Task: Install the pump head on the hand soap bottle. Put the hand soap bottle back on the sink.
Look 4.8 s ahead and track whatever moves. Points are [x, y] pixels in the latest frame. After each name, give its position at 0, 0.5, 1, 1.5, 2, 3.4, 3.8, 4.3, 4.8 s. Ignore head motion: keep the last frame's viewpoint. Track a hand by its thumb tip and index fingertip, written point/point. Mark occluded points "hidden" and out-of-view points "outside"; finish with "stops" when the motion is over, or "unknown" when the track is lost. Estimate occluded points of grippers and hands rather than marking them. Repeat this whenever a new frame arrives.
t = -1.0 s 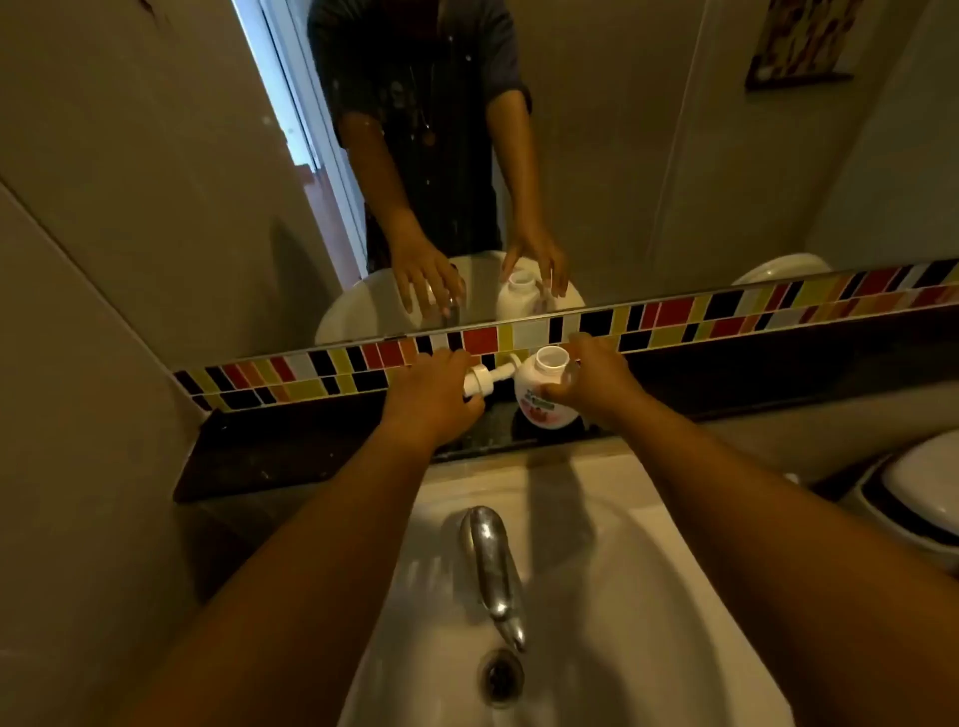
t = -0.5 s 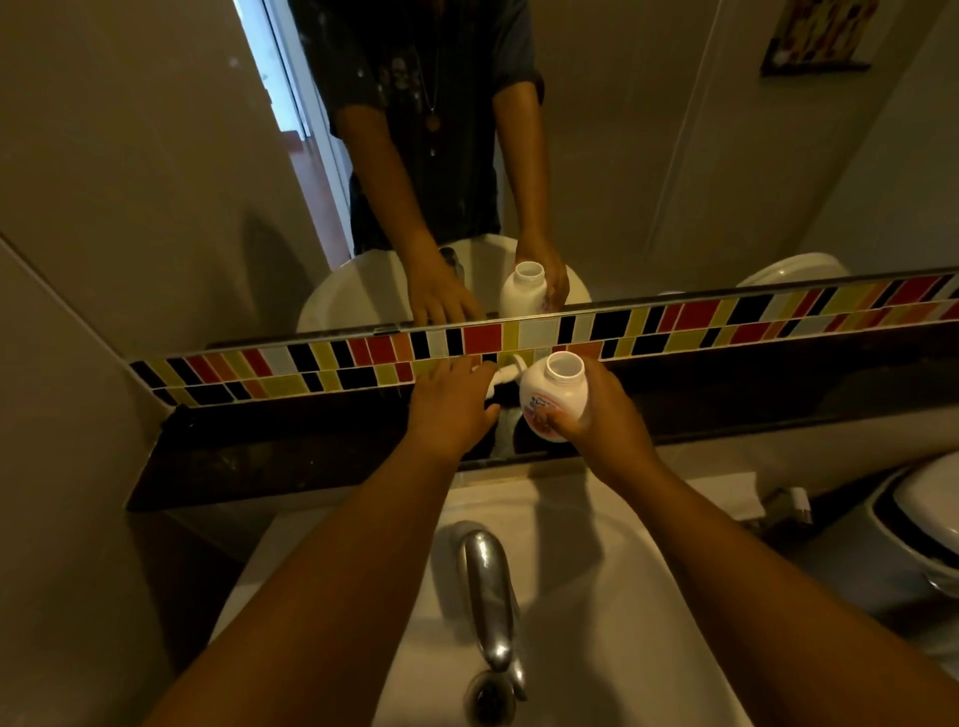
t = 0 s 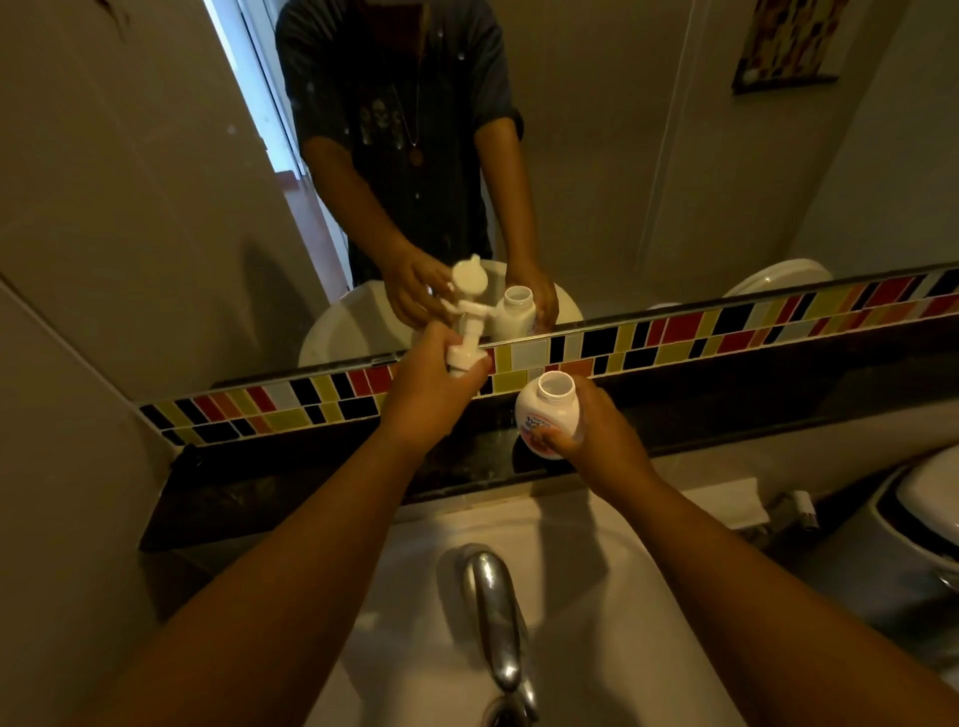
white soap pump head: [468, 342] [536, 309] [560, 344] [558, 368] [559, 366] [561, 367] [563, 365] [556, 363] [469, 351]
white hand soap bottle: [547, 415] [548, 415] [553, 418] [554, 419] [554, 417] [558, 415] [559, 412] [549, 399] [458, 397]
left hand: [490, 356]/[470, 344] [555, 331]/[528, 302] [567, 374]/[550, 335] [562, 394]/[560, 356] [553, 395]/[543, 359] [568, 398]/[566, 353] [579, 394]/[568, 351] [556, 410]/[547, 345] [440, 408]/[436, 367]
right hand: [530, 430]/[552, 384] [525, 429]/[553, 380] [527, 426]/[559, 384] [532, 424]/[564, 386] [534, 427]/[563, 388] [539, 422]/[561, 381] [541, 420]/[560, 375] [537, 416]/[553, 370] [455, 412]/[467, 359]

